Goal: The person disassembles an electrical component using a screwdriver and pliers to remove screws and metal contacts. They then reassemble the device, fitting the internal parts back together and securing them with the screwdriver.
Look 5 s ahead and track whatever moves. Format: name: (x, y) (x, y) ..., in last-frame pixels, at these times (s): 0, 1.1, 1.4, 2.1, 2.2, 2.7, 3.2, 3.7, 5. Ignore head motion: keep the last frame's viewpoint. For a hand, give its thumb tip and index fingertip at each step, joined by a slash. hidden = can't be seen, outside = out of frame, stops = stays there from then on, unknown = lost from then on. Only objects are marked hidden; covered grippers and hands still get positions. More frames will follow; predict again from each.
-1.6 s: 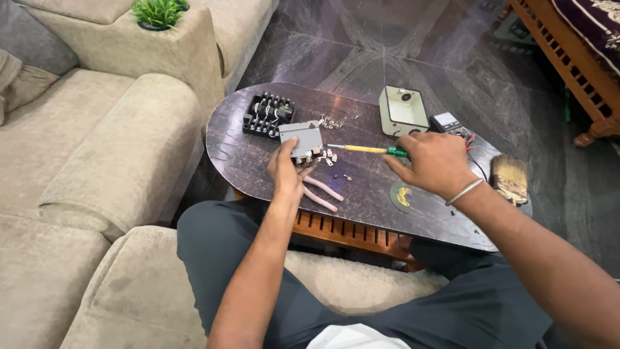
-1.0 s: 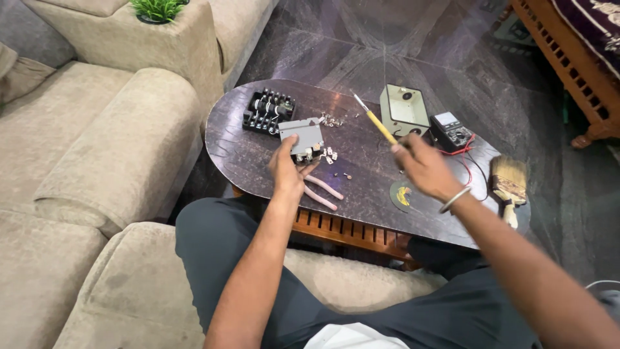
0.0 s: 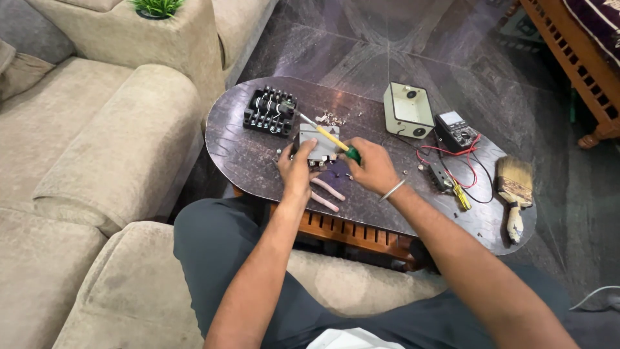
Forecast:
black contactor block with grey metal plate: (318, 144) (319, 145) (317, 144) (321, 145) (322, 145) (322, 150) (326, 159) (349, 150) (353, 155)
yellow screwdriver with green handle: (334, 140) (332, 140) (346, 131) (357, 137) (357, 136) (356, 144) (352, 151) (373, 139) (376, 137)
left hand: (312, 140)/(310, 138) (308, 140)/(312, 139) (304, 140)/(308, 139) (310, 145)/(307, 134) (310, 144)/(307, 133) (309, 144)/(309, 138) (313, 147)/(310, 132) (341, 166)/(335, 126) (352, 179)/(342, 132)
right hand: (341, 157)/(342, 150) (343, 158)/(350, 153) (336, 158)/(340, 158) (343, 158)/(342, 149) (343, 159)/(342, 149) (340, 167)/(341, 156) (336, 180)/(341, 153) (363, 167)/(355, 152) (374, 172)/(363, 150)

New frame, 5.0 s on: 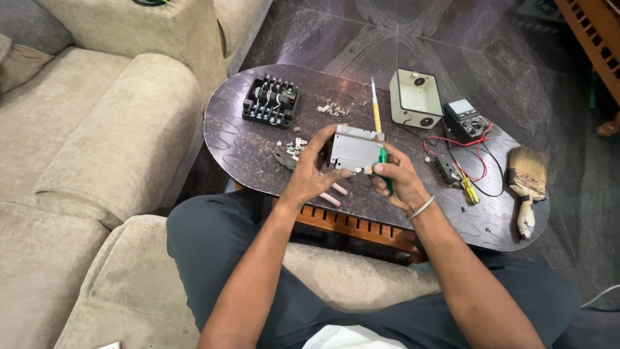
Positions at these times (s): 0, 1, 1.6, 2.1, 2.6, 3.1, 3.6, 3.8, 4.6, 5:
black contactor block with grey metal plate: (355, 150) (352, 155) (344, 160) (344, 159) (339, 157) (321, 145) (316, 142) stops
yellow screwdriver with green handle: (379, 131) (374, 135) (370, 149) (365, 152) (372, 154) (403, 156) (397, 146) (395, 146) (389, 150) (390, 150)
left hand: (352, 175)/(343, 126) (346, 158)/(344, 131) (344, 156)/(343, 147) (343, 157)/(344, 151) (339, 154)/(341, 152) (322, 143)/(313, 139) (315, 141)/(309, 137) (315, 140)/(308, 136) (317, 141)/(299, 136) (317, 139)/(297, 135)
right hand: (376, 168)/(366, 145) (372, 172)/(365, 142) (365, 176)/(361, 147) (365, 170)/(359, 148) (378, 150)/(364, 158) (429, 170)/(423, 154) (423, 156)/(414, 138) (424, 156)/(413, 139) (419, 161)/(405, 142) (414, 163)/(405, 142)

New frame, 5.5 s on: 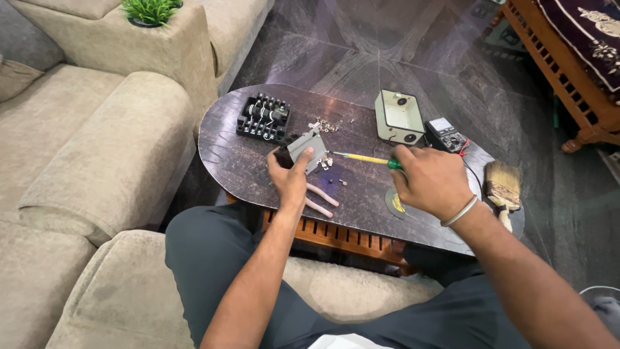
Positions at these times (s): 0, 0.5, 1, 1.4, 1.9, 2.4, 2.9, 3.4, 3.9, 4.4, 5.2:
yellow screwdriver with green handle: (376, 160) (375, 160) (374, 159) (375, 161) (375, 160) (373, 168) (370, 171) (375, 170) (373, 173) (375, 174) (376, 179)
left hand: (308, 151)/(288, 147) (308, 150)/(288, 146) (308, 150)/(288, 146) (308, 150)/(289, 146) (310, 150)/(288, 144) (313, 151)/(287, 142) (316, 150)/(285, 134) (317, 151)/(287, 135) (318, 153)/(288, 135) stops
right hand: (392, 171)/(400, 160) (393, 172)/(398, 159) (390, 168)/(397, 159) (387, 171)/(396, 153) (387, 168)/(398, 156) (381, 178)/(389, 169) (379, 178)/(386, 178) (389, 172)/(396, 174) (384, 173)/(390, 177) (389, 177)/(396, 182) (384, 197)/(397, 188)

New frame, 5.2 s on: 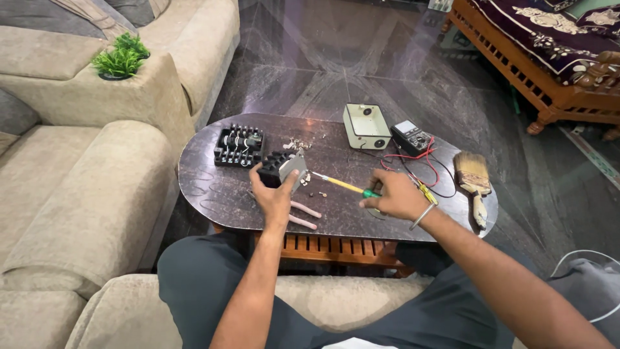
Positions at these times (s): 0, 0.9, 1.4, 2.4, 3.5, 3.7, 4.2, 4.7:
yellow screwdriver with green handle: (352, 187) (359, 185) (357, 182) (360, 179) (352, 174) (355, 178) (352, 189) (352, 190)
right hand: (361, 203)/(373, 192) (370, 188)/(378, 186) (370, 184)/(375, 186) (376, 190)/(382, 179) (371, 183)/(376, 173) (368, 187)/(378, 176) (361, 204)/(368, 200) (363, 197)/(369, 200)

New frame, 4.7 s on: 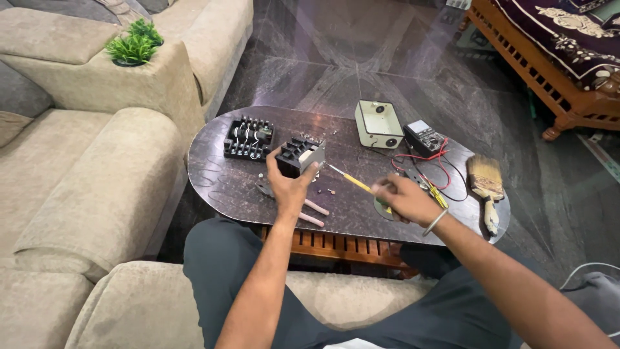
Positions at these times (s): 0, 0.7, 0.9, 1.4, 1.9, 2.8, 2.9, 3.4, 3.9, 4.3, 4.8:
black contactor block with grey metal plate: (299, 157) (297, 156) (296, 156) (295, 157) (298, 157) (294, 156) (295, 157) (302, 157) (280, 158) (260, 164) (273, 170)
yellow screwdriver with green handle: (363, 185) (364, 182) (363, 181) (362, 181) (362, 184) (362, 182) (365, 177) (363, 192) (363, 175) (354, 160) (336, 124)
left hand: (315, 165)/(287, 147) (314, 162)/(285, 145) (314, 163)/(284, 146) (311, 163)/(282, 147) (316, 164)/(287, 145) (309, 164)/(282, 147) (310, 162)/(282, 146) (315, 169)/(290, 144) (289, 161)/(262, 150) (255, 166)/(261, 163) (268, 171)/(267, 169)
right hand: (375, 192)/(380, 197) (371, 201)/(385, 186) (374, 186)/(381, 192) (371, 196)/(382, 194) (373, 201)/(380, 190) (375, 198)/(381, 187) (376, 192)/(382, 180) (376, 196)/(379, 206) (370, 190)/(374, 189) (359, 177)/(366, 170) (338, 139)/(341, 136)

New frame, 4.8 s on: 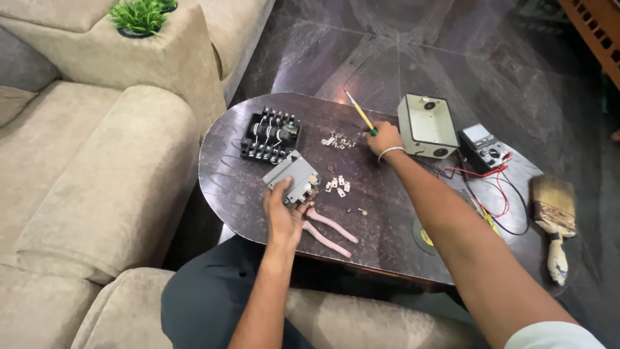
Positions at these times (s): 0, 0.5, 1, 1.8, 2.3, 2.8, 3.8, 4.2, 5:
black contactor block with grey metal plate: (293, 178) (284, 169) (302, 166) (327, 189) (333, 185) (296, 164) (320, 180) (318, 181) (327, 186)
yellow screwdriver with green handle: (365, 118) (355, 124) (380, 148) (333, 153) (356, 147) (369, 176) (328, 148) stops
small metal screw: (362, 211) (362, 211) (362, 211) hidden hidden (357, 196) hidden hidden hidden
left hand: (286, 181)/(285, 175) (278, 169)/(274, 165) (299, 169)/(295, 162) (339, 198)/(332, 183) (335, 193)/(335, 179) (296, 171)/(293, 166) (332, 189)/(326, 172) (333, 189)/(329, 173) (340, 193)/(332, 178)
right hand: (365, 136)/(370, 132) (364, 135)/(370, 132) (366, 166)/(364, 168) (331, 182)/(333, 180) (345, 173)/(341, 167) (364, 196)/(372, 190) (325, 178)/(325, 172) stops

